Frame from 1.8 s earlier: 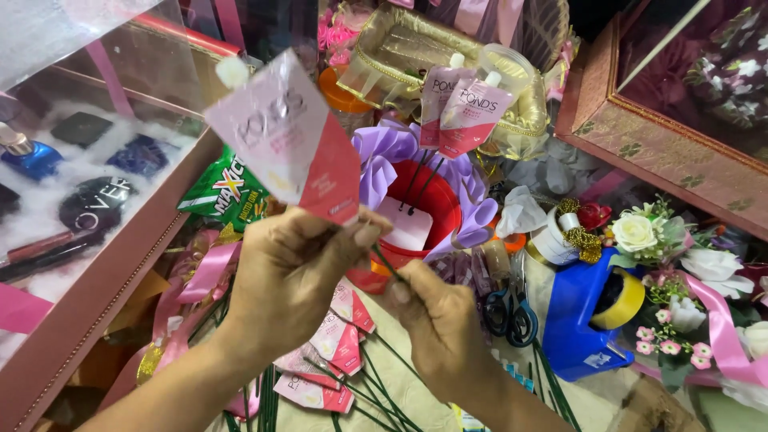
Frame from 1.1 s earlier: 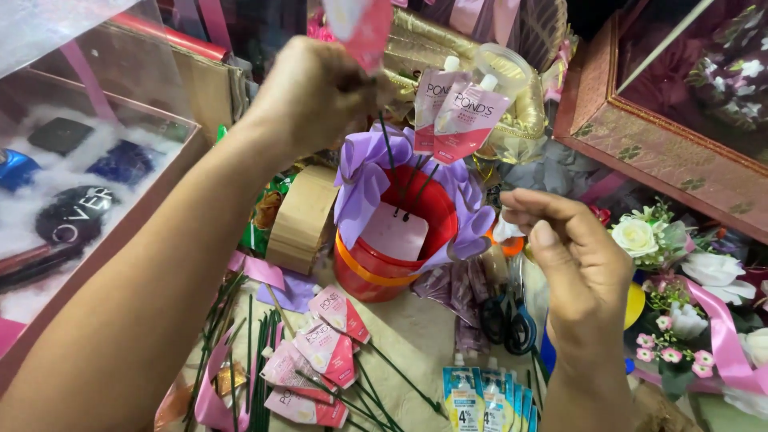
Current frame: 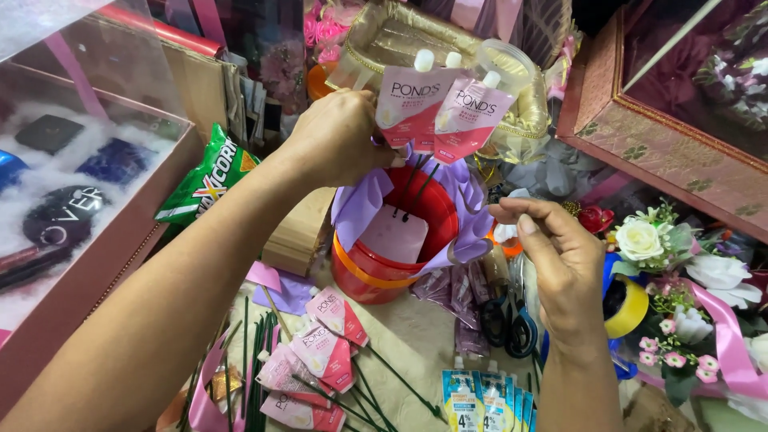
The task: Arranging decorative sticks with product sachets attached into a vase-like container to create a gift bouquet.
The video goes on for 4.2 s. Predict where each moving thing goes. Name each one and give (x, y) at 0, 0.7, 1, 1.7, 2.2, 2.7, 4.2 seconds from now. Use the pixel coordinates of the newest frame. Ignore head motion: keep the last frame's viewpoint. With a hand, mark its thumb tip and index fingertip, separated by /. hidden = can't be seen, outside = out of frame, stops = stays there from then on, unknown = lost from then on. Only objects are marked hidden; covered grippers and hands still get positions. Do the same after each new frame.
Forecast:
pink Pond's sachet on a green stick: (412, 106) (409, 99) (417, 94) (405, 81) (423, 76) stops
left hand: (400, 159)/(376, 147) (409, 161)/(400, 143) (412, 165)/(399, 148) (397, 158)/(397, 135) (417, 145)/(405, 156) (410, 153)/(401, 155) (412, 151)/(388, 153)
right hand: (522, 221)/(503, 205) (517, 179)/(510, 154) (476, 118)/(478, 109) (477, 117)/(473, 111) (490, 124)/(483, 117) (471, 117)/(472, 106) (465, 106)/(473, 98)

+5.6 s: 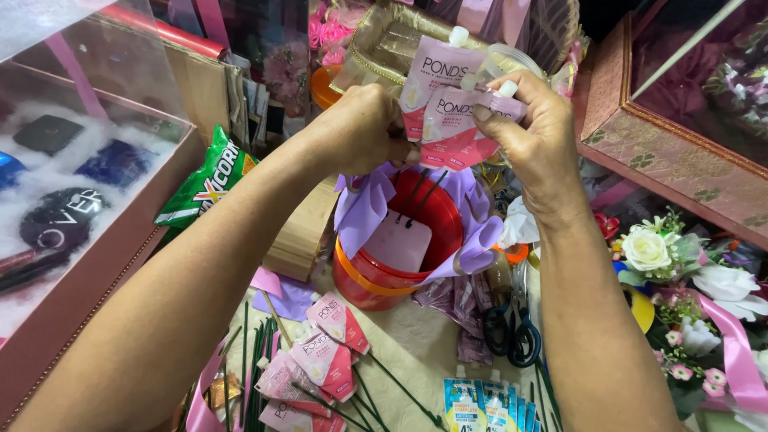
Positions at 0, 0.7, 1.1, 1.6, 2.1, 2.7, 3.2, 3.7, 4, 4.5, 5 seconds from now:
pink Pond's sachet on a green stick: (437, 82) (431, 86) (426, 93) (419, 102) (413, 109) (412, 113) (409, 110) (412, 106) (412, 112) stops
left hand: (419, 160)/(394, 162) (403, 155)/(400, 157) (404, 161)/(401, 161) (401, 168)/(397, 163) (406, 171)/(403, 161) (406, 174)/(400, 162) (412, 171)/(406, 146) (427, 144)/(415, 119) (401, 111)/(389, 90) (392, 216)/(392, 170) (441, 236)/(396, 191)
right hand: (474, 111)/(483, 107) (461, 122)/(466, 98) (461, 121)/(469, 99) (450, 118)/(464, 89) (454, 122)/(472, 85) (457, 120)/(472, 87) (461, 124)/(473, 95) (468, 128)/(475, 102) (486, 130)/(488, 91) (514, 139)/(534, 93) (519, 121)/(465, 111)

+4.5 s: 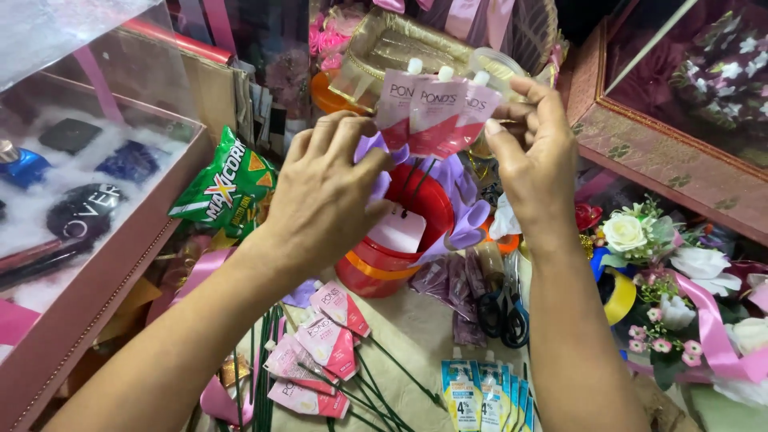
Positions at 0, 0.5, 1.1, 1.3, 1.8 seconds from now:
left hand: (385, 199)/(384, 157) (429, 214)/(389, 177) (370, 186)/(385, 160) (360, 188)/(381, 159) (378, 203)/(369, 179)
right hand: (491, 126)/(507, 85) (497, 111)/(451, 107) (496, 98)/(428, 107) (484, 88)/(420, 105) (525, 89)/(476, 91)

